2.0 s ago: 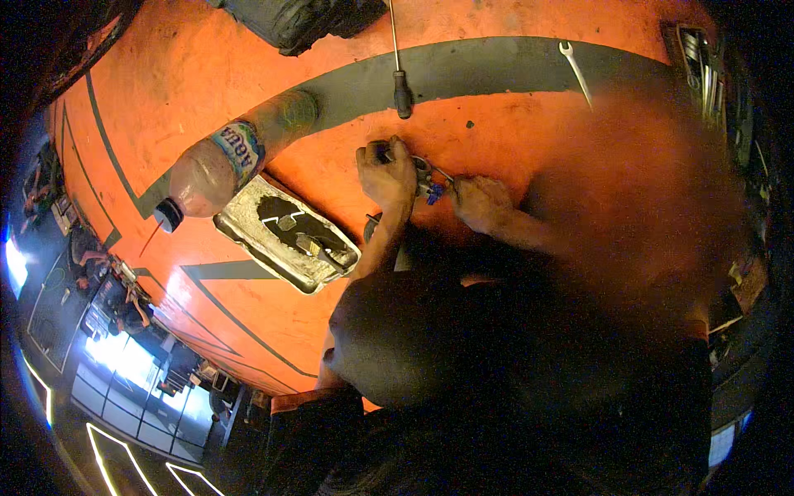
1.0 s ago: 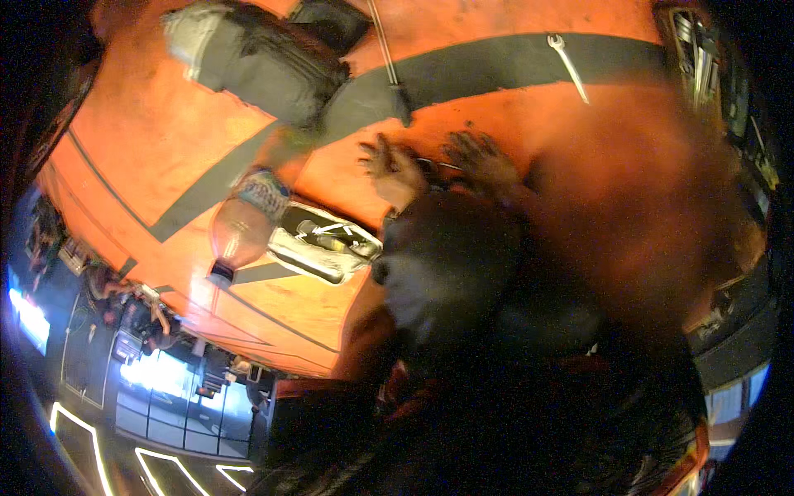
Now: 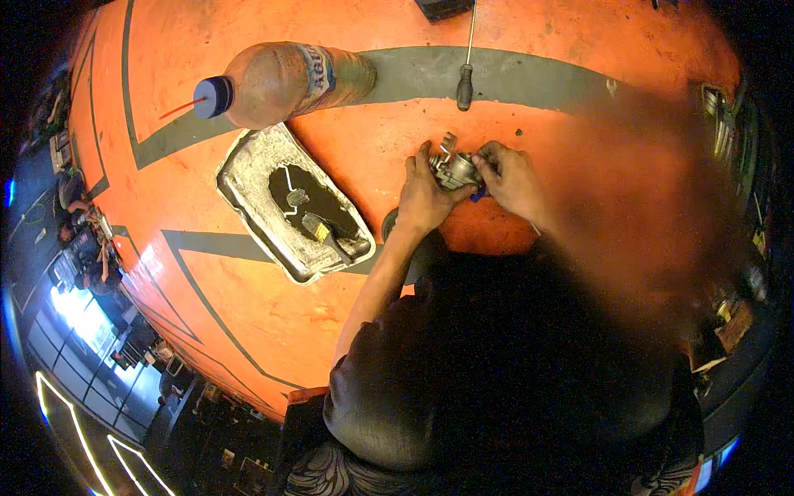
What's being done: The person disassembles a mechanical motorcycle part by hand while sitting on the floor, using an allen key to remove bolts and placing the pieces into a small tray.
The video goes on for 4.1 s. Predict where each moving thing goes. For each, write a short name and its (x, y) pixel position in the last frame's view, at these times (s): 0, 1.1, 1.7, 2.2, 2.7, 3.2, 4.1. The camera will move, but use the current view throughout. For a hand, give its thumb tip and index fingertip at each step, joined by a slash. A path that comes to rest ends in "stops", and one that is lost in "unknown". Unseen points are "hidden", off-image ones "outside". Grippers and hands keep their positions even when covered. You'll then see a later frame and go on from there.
metal throttle body with blue fitting: (457, 170) (460, 174) (462, 170) (464, 174) (470, 176) (464, 181) (456, 190)
silver L-shaped allen key: (515, 205) (492, 189) (503, 194) (500, 193) (525, 217) (519, 229) (516, 155)
left hand: (472, 192)/(425, 143) (477, 192)/(432, 143) (484, 192)/(435, 144) (491, 192)/(441, 153) (488, 192)/(441, 156) (477, 193)/(443, 174) (461, 193)/(445, 151)
right hand: (478, 161)/(482, 163) (472, 172)/(472, 163) (475, 168)/(481, 162) (470, 164)/(482, 155) (495, 186)/(495, 180) (484, 192)/(488, 188) (508, 157)/(505, 150)

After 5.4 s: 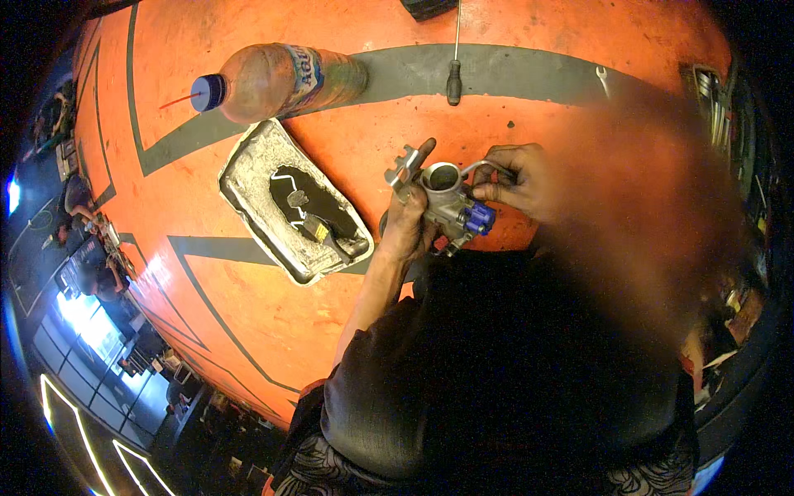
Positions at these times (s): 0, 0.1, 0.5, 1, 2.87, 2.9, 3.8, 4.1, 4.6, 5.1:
metal throttle body with blue fitting: (447, 202) (449, 204) (461, 194) (461, 183) (478, 183) (475, 185) (476, 185) (473, 176) (476, 185) (476, 182)
silver L-shaped allen key: (502, 171) (491, 177) (491, 163) (510, 238) hidden hidden hidden (513, 221) hidden hidden
left hand: (414, 188)/(436, 145) (399, 185)/(434, 148) (408, 155)/(451, 155) (426, 158)/(451, 158) (457, 166)/(443, 156) (459, 169)/(445, 156) (489, 199)/(448, 165) (494, 202)/(456, 164) (489, 190)/(449, 169) (481, 191)/(452, 173)
right hand: (478, 197)/(483, 185) (477, 201)/(482, 186) (487, 171)/(484, 163) (471, 187)/(480, 192) (486, 183)/(490, 180) (486, 183)/(490, 181) (498, 195)/(502, 195) (486, 184)/(493, 184) (499, 200)/(500, 192) (482, 194)/(488, 180)

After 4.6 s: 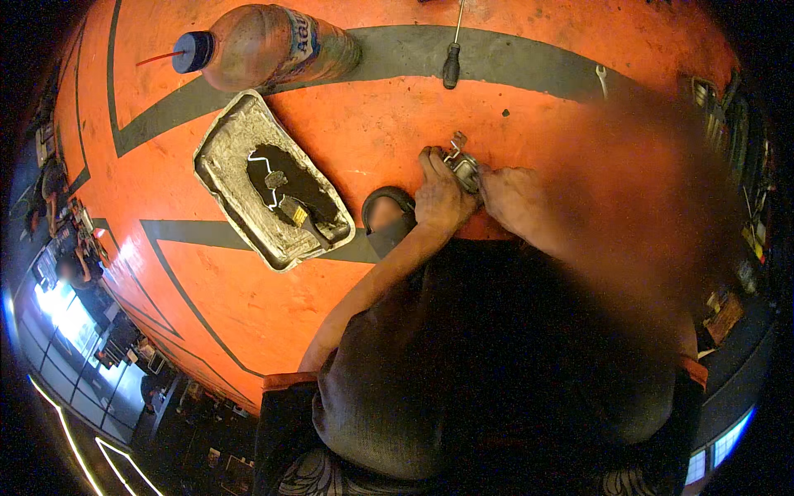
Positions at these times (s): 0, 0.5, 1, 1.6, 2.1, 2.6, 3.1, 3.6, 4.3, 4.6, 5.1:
metal throttle body with blue fitting: (464, 171) (464, 168) (460, 177) (465, 151) (499, 168) (495, 164) (484, 174) (488, 171) (477, 165) stops
silver L-shaped allen key: hidden hidden hidden (564, 92) (595, 54) (534, 124) (530, 135) (510, 108) (501, 102) stops
left hand: (478, 177)/(437, 153) (469, 177)/(440, 158) (474, 185)/(440, 160) (492, 179)/(437, 114) (526, 211)/(478, 119) (517, 197)/(467, 119) (498, 208)/(462, 131) (512, 199)/(481, 132) (499, 191)/(462, 133) stops
right hand: (488, 188)/(489, 180) (471, 181)/(477, 167) (465, 180)/(470, 167) (580, 61)/(540, 27) (624, 57)/(588, 113) (590, 74)/(554, 68) (571, 94)/(572, 95) (524, 79)/(525, 67) (494, 102)/(488, 82) (495, 101)/(486, 84) (498, 100)/(490, 77)

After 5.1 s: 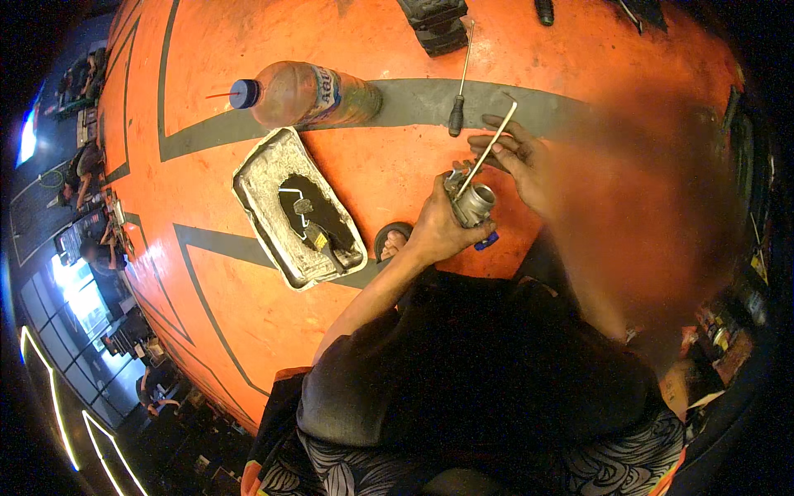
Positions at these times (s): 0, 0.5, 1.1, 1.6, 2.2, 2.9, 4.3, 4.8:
metal throttle body with blue fitting: (473, 205) (475, 205) (475, 204) (469, 198) (462, 203) (457, 199) (411, 237) (421, 239)
silver L-shaped allen key: (488, 149) (488, 149) (489, 146) (542, 115) (545, 93) (545, 93) (541, 124) (473, 176)
left hand: (494, 224)/(461, 174) (493, 225)/(460, 175) (493, 226)/(462, 178) (484, 222)/(453, 172) (478, 228)/(446, 176) (478, 218)/(449, 176) (379, 201)/(443, 216) (395, 201)/(460, 221)
right hand: (487, 145)/(483, 125) (484, 152)/(481, 139) (489, 151)/(483, 128) (504, 155)/(496, 152) (459, 200)/(459, 189) (486, 218)/(484, 208) (555, 123)/(549, 115) (490, 147)/(474, 143)

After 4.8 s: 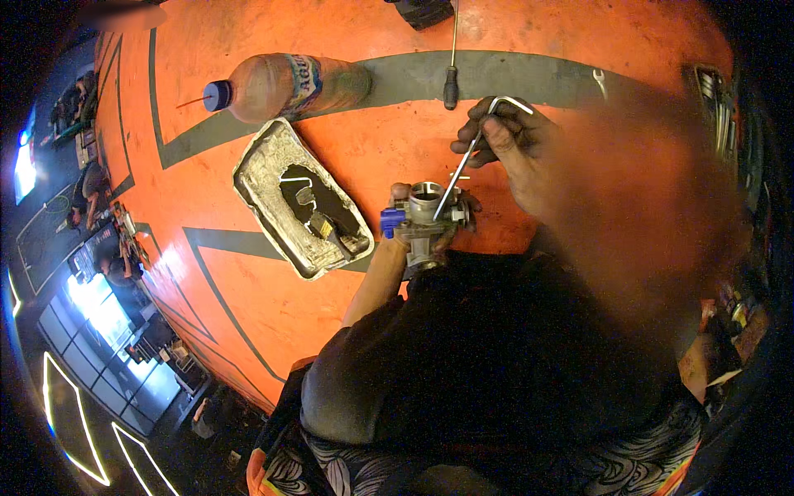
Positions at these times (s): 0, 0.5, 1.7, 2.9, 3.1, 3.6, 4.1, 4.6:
metal throttle body with blue fitting: (426, 219) (452, 212) (456, 212) (459, 190) (459, 178) (455, 174) (451, 174) (448, 174)
silver L-shaped allen key: (470, 150) (470, 156) (477, 152) (497, 146) (499, 144) (496, 143) (492, 142) (490, 139)
left hand: (395, 182)/(465, 198) (427, 187)/(439, 187) (450, 183)/(473, 183) (467, 173)/(454, 159) (478, 176)/(456, 151) (473, 174)/(439, 147) (468, 171)/(432, 148) (465, 172)/(436, 148)
right hand: (485, 118)/(469, 115) (477, 125)/(466, 121) (481, 124)/(481, 106) (507, 99)/(498, 100) (508, 109)/(492, 106) (517, 103)/(504, 107) (490, 130)/(486, 125) (490, 132)/(482, 127)

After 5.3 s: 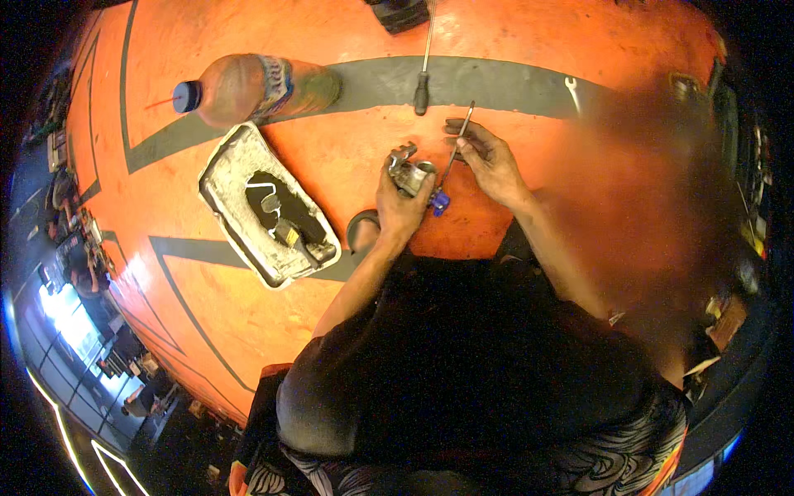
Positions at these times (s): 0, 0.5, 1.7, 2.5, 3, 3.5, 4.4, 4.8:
metal throttle body with blue fitting: (416, 179) (419, 180) (427, 176) (420, 172) (411, 188) (417, 201) (428, 195) (430, 202)
silver L-shaped allen key: (457, 145) (459, 150) (480, 137) (463, 151) (449, 171) (483, 209) (453, 154) (451, 173)
left hand: (431, 176)/(400, 156) (433, 177)/(403, 156) (418, 159)/(399, 157) (398, 148)/(399, 157) (380, 154)/(419, 152) (393, 155)/(428, 144) (403, 154)/(427, 151) (415, 160)/(437, 159)
right hand: (456, 139)/(451, 125) (455, 141)/(459, 124) (484, 119)/(482, 110) (447, 151)/(449, 159) (434, 178)/(427, 180) (568, 144)/(497, 140) (448, 162)/(445, 138) (463, 133)/(450, 117)

